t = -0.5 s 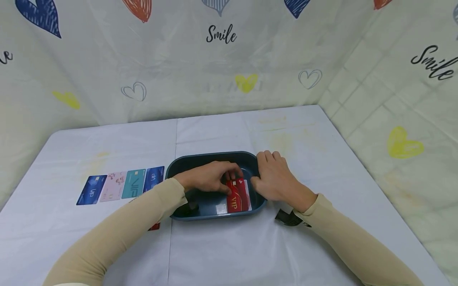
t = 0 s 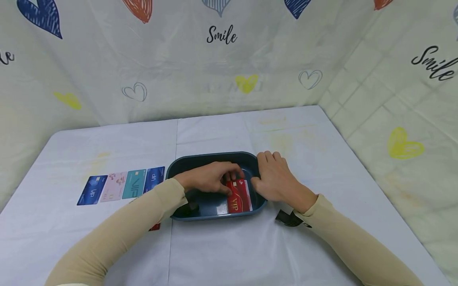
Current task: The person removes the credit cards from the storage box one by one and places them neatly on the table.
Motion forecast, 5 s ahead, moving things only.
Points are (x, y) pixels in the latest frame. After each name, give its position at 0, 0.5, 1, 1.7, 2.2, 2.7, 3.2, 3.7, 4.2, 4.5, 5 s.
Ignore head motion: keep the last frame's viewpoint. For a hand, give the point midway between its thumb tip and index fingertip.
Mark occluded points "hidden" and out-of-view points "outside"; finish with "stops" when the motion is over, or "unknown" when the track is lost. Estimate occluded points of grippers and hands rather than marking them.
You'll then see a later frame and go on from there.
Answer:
red VIP card: (238, 196) (238, 196) (238, 196) (240, 195) (242, 192) (235, 185) (225, 179) (210, 175) (195, 175) (186, 174) (174, 176)
left hand: (244, 186) (244, 185) (245, 186) (246, 185) (247, 182) (240, 175) (228, 168) (213, 163) (199, 161) (191, 160) (179, 162)

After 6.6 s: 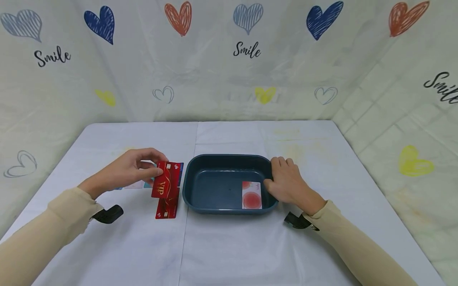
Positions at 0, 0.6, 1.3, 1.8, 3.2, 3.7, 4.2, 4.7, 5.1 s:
red VIP card: (166, 180) (161, 186) (155, 192) (150, 195) (149, 198) (149, 200) (157, 205) stops
left hand: (171, 169) (164, 176) (158, 183) (153, 186) (154, 191) (153, 191) (152, 190) (151, 182) (153, 173)

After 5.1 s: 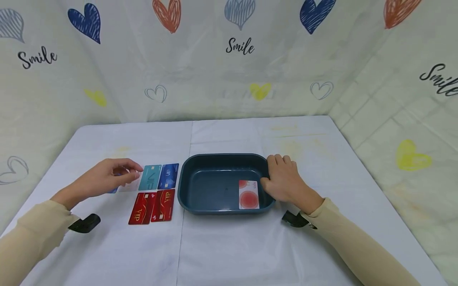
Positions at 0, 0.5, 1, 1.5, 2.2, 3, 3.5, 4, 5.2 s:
left hand: (146, 175) (162, 167) (184, 158) (203, 155) (221, 157) (242, 163) (253, 168) (259, 173) (265, 180)

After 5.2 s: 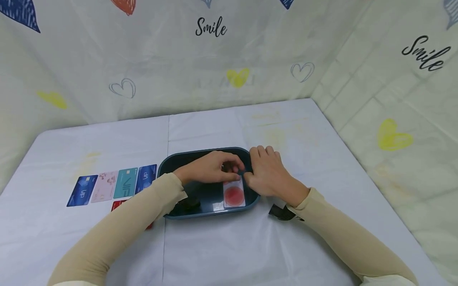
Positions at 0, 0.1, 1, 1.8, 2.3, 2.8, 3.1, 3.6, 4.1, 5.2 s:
white card with pink-red circles: (234, 192) (234, 192) (234, 192) (234, 192) (235, 192) (236, 192) (235, 191) (234, 187) (231, 181) (222, 178)
left hand: (247, 175) (248, 176) (246, 182) (245, 187) (245, 187) (246, 186) (247, 183) (245, 180) (241, 175) (229, 172)

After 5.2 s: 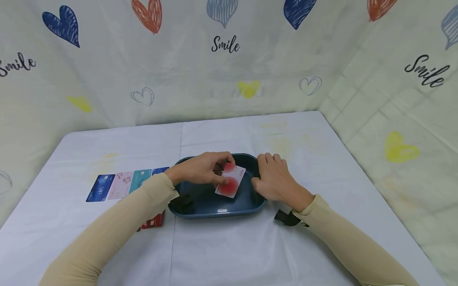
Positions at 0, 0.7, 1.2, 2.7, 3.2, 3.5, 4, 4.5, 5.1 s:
white card with pink-red circles: (230, 180) (226, 179) (222, 178) (197, 176) (187, 176) (183, 177) (177, 178) (170, 179) (160, 182)
left hand: (237, 176) (233, 175) (230, 174) (204, 171) (195, 170) (190, 171) (184, 172) (178, 173) (167, 176)

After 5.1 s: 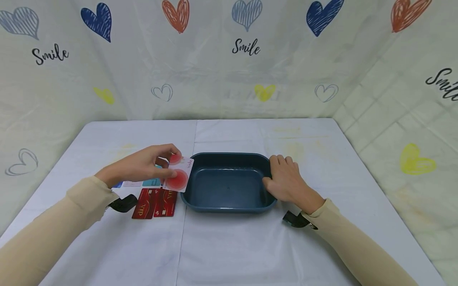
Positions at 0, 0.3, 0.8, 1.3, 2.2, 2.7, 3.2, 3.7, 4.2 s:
white card with pink-red circles: (178, 174) (172, 175) (162, 179) (150, 182) (139, 192) (134, 198) (126, 200) stops
left hand: (185, 170) (179, 170) (168, 174) (156, 177) (146, 186) (141, 190) (133, 191) (131, 194) (130, 195)

